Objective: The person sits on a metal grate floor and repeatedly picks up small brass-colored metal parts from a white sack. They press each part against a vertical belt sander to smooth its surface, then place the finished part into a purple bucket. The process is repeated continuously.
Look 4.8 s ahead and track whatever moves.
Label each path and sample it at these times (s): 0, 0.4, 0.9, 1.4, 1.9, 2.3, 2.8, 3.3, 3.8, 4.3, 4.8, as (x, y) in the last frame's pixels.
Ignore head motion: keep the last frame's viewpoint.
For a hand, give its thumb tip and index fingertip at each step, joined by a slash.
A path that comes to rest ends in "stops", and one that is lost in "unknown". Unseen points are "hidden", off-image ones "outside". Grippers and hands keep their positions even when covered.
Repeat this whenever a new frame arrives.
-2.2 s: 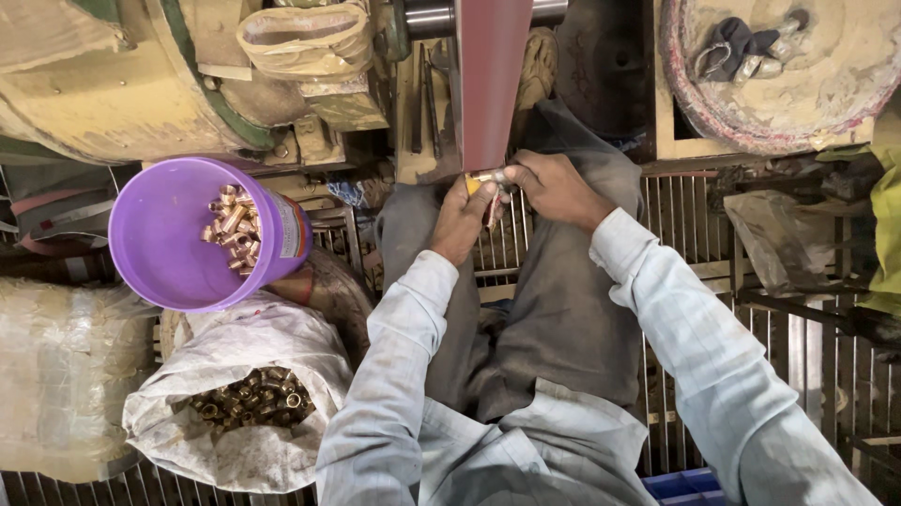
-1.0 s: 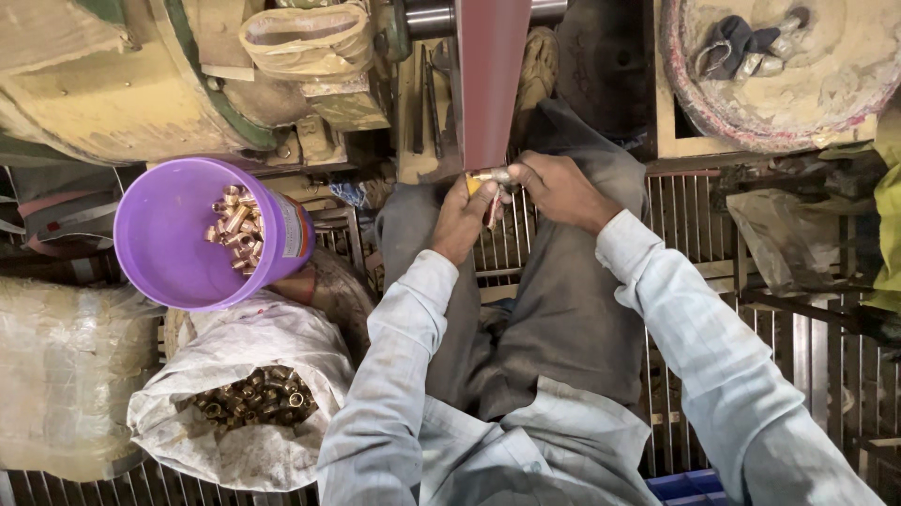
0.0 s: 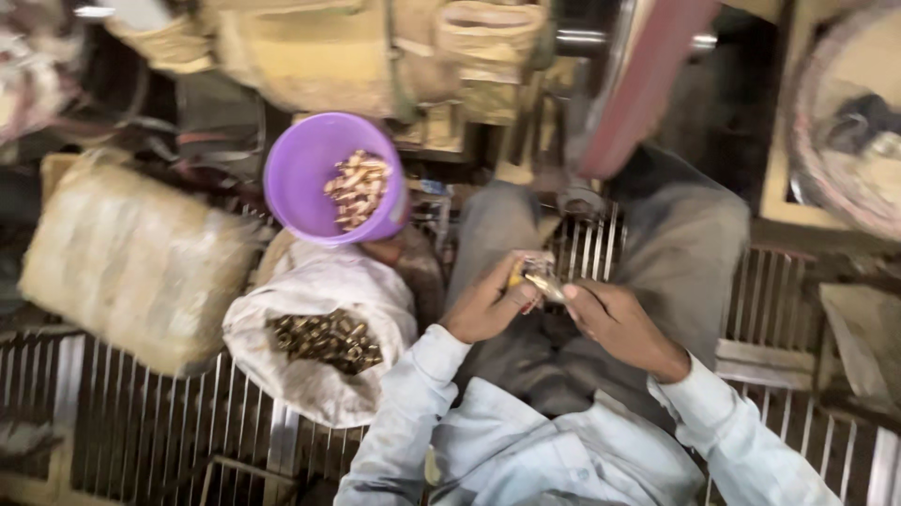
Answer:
metal holder tool with tapered tip: (553, 290) (502, 318) (502, 318) (526, 322) (516, 304) (519, 299) (533, 292) (570, 280) (581, 311) (581, 336) (569, 332)
small brass fitting: (535, 278) (488, 304) (316, 215) hidden hidden hidden hidden hidden hidden hidden hidden
left hand: (535, 288)/(545, 258) (492, 302)/(494, 295) (322, 209)/(316, 203) (285, 304)/(288, 299) (358, 303)/(342, 303) (346, 287)/(345, 283) (337, 329)/(342, 324) (528, 326)/(522, 322) (532, 329)/(528, 320) (531, 318)/(556, 320) (551, 330)/(559, 317)
right hand: (570, 291)/(579, 320) (512, 315)/(512, 348) (498, 335)/(508, 318) (523, 333)/(518, 320) (519, 318)/(516, 312) (516, 308)/(515, 302) (538, 301)/(524, 287) (557, 286)/(559, 280) (562, 325)/(575, 300) (581, 350)/(579, 316) (578, 344)/(576, 306)

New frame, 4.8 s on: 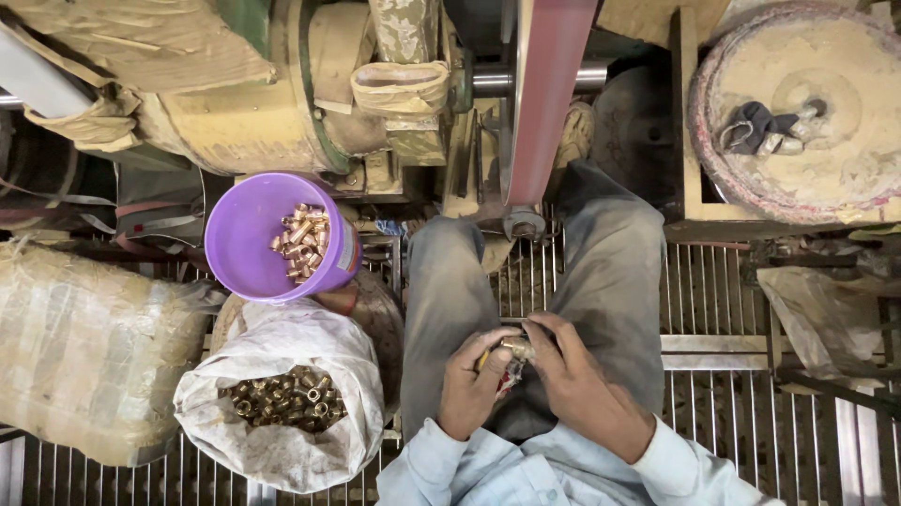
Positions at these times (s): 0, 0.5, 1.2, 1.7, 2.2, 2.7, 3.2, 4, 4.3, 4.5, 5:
metal holder tool with tapered tip: (524, 349) (531, 361) (538, 357) (530, 338) (530, 304) (545, 306) (540, 295) (545, 211) stops
small brass fitting: (510, 343) (508, 357) (510, 349) (511, 335) (518, 302) (523, 304) (518, 293) (524, 212) stops
left hand: (508, 349)/(514, 334) (513, 369)/(520, 348) (500, 363)/(503, 320) (519, 348)/(527, 327) (520, 312)/(521, 296) (510, 310)/(488, 275) (525, 306)/(526, 287) (532, 221)/(539, 220) stops
right hand: (535, 359)/(525, 322) (539, 378)/(545, 342) (535, 374)/(539, 359) (534, 358)/(542, 330) (533, 301)/(540, 317) (546, 315)/(549, 307) (549, 308)/(542, 286) (549, 217)/(547, 208) stops

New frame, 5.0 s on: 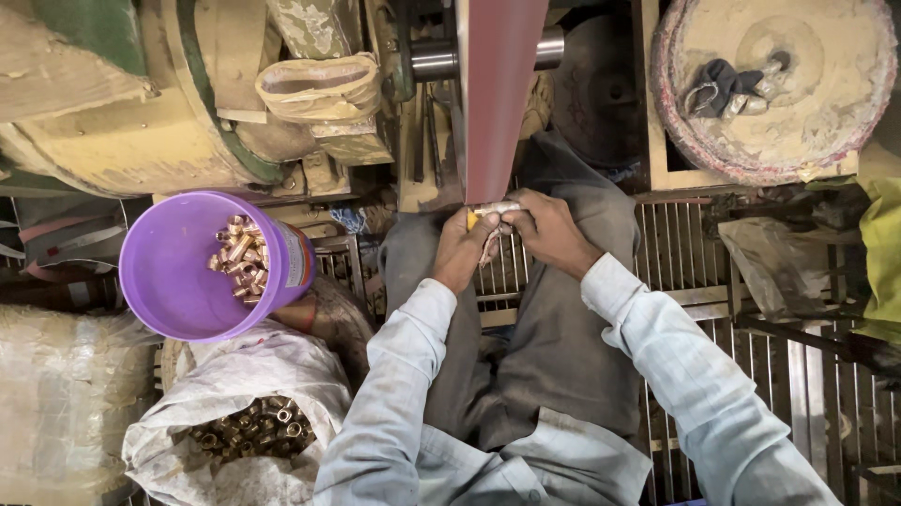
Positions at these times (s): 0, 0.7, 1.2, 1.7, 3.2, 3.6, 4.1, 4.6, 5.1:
metal holder tool with tapered tip: (507, 208) (508, 238) (523, 300) (518, 260) (506, 198) (506, 202) (514, 283) (527, 315) (511, 298)
small brass fitting: (484, 209) (484, 239) (489, 301) (488, 258) (483, 200) (482, 204) (487, 285) (498, 315) (485, 300)
left hand: (495, 214)/(501, 213) (494, 250)/(497, 240) (502, 324)/(494, 281) (495, 273)/(498, 252) (487, 209)/(496, 206) (487, 208)/(495, 209) (494, 296)/(490, 262) (429, 341)/(410, 299) (477, 315)/(459, 278)
right hand: (508, 212)/(506, 204) (514, 244)/(508, 225) (534, 306)/(523, 285) (519, 273)/(515, 254) (507, 204)/(503, 197) (504, 201)/(500, 200) (523, 292)/(520, 266) (547, 312)/(537, 296) (528, 307)/(518, 284)

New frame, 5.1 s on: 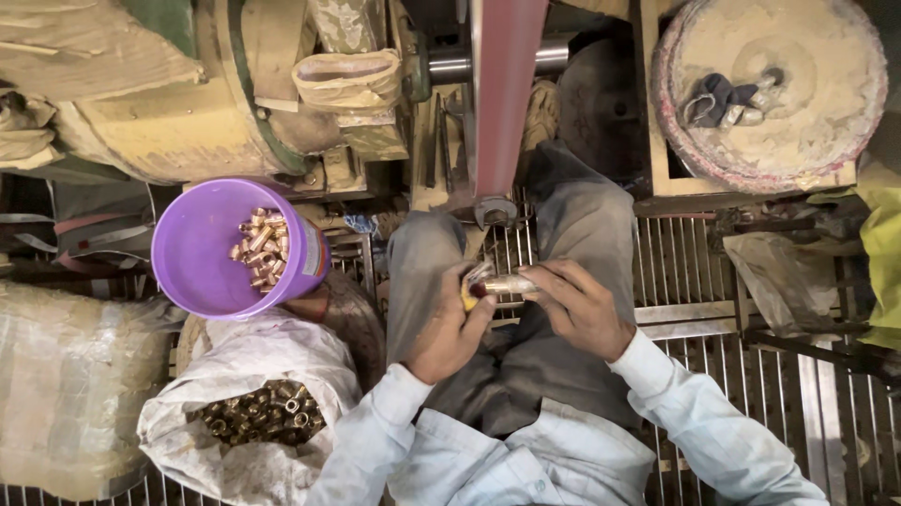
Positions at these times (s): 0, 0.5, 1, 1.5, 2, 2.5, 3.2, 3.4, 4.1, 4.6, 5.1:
metal holder tool with tapered tip: (520, 284) (517, 251) (511, 203) (510, 197) (508, 196) (511, 199) (518, 208) (509, 202) stops
small brass fitting: (494, 285) (496, 253) (490, 203) (489, 199) (489, 198) (491, 199) (493, 209) (489, 203) stops
left hand: (486, 300)/(469, 266) (495, 271)/(506, 250) (496, 214)/(509, 209) (498, 209)/(509, 204) (497, 208)/(508, 202) (502, 205)/(515, 201) (502, 221)/(511, 211) (500, 213)/(511, 206) stops
right hand: (536, 293)/(526, 270) (537, 263)/(524, 239) (522, 211)/(515, 193) (525, 205)/(512, 190) (517, 192)/(518, 193) (520, 185)/(520, 209) (522, 217)/(519, 196) (519, 211)/(514, 195) (518, 198)/(515, 194) (513, 188)/(519, 211) (514, 184)/(523, 209)

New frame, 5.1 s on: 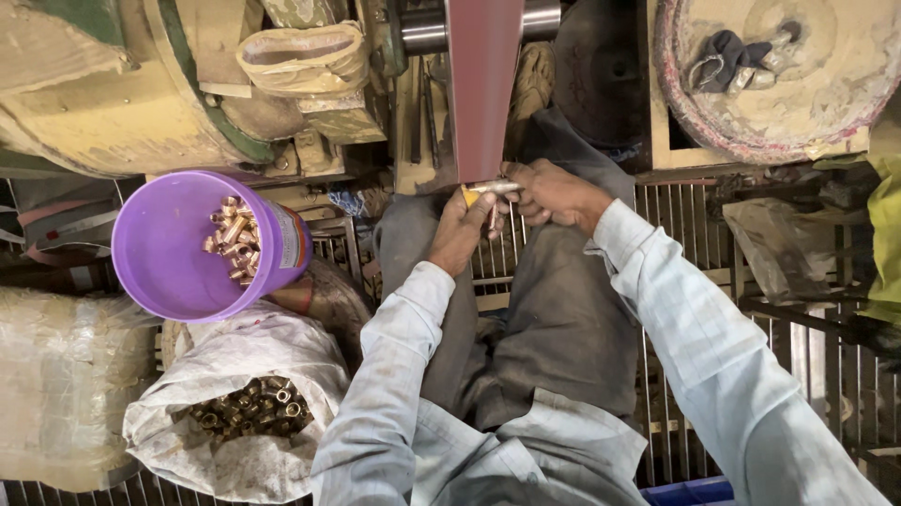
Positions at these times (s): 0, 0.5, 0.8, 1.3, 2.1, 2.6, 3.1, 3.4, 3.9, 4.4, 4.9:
metal holder tool with tapered tip: (501, 186) (508, 238) (512, 231) (504, 190) (480, 301) (418, 371) (381, 397) (424, 361) (452, 358) (448, 359) (460, 364)
small brass fitting: (477, 187) (486, 236) (488, 230) (480, 190) (450, 287) (385, 376) hidden hidden hidden hidden hidden
left hand: (491, 194)/(504, 189) (495, 252)/(493, 224) (497, 247)/(494, 213) (492, 198)/(504, 192) (455, 304)/(456, 273) (379, 403)/(379, 384) (315, 394)/(328, 388) (185, 381)/(203, 366) (119, 426)/(143, 405) (291, 397)/(286, 393) (288, 405)/(282, 402)
right hand: (506, 168)/(517, 195) (527, 240)/(528, 244) (523, 244)/(519, 221) (518, 193)/(508, 180) (489, 291)/(499, 320) (419, 365)/(440, 381) (398, 415)/(402, 392) (431, 374)/(438, 360) (463, 369)/(462, 368) (462, 369)/(450, 369) (468, 370)/(458, 372)

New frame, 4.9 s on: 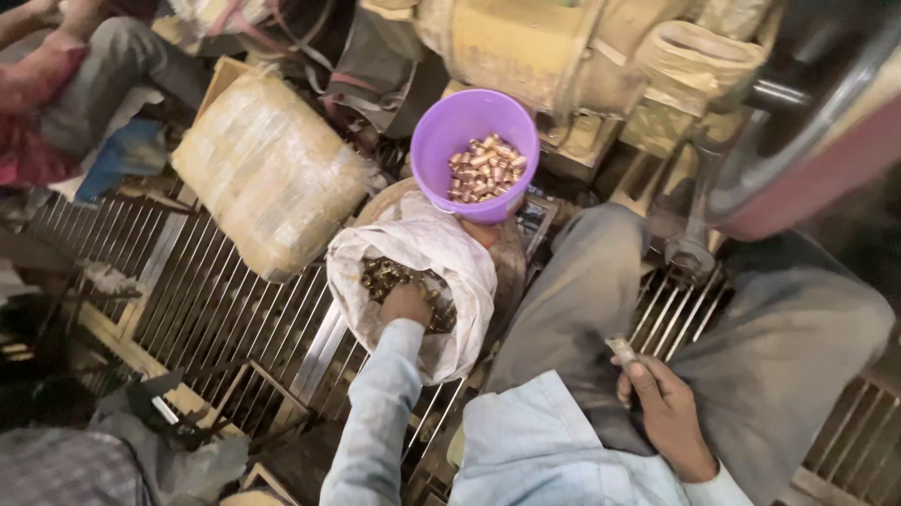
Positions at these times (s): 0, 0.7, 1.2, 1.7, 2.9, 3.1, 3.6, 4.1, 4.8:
metal holder tool with tapered tip: (624, 353) (627, 359) (689, 370) (709, 349) (718, 335) (737, 338) (742, 358) (741, 318) (759, 288)
small brass fitting: hidden (592, 349) (659, 354) (685, 333) (696, 326) (714, 327) (715, 346) (713, 308) (730, 277)
left hand: (423, 298)/(418, 293) (587, 363)/(598, 346) (654, 367)/(662, 355) (680, 340)/(688, 326) (622, 303)/(626, 279) (599, 297)/(593, 279) (670, 346)/(656, 310) (707, 318)/(716, 305) (731, 290)/(736, 289)
right hand: (633, 361)/(613, 360) (633, 381)/(645, 348) (698, 396)/(711, 370) (710, 359)/(717, 347) (711, 339)/(716, 330) (737, 349)/(749, 339) (741, 376)/(764, 349) (738, 334)/(748, 309) (771, 304)/(775, 278)

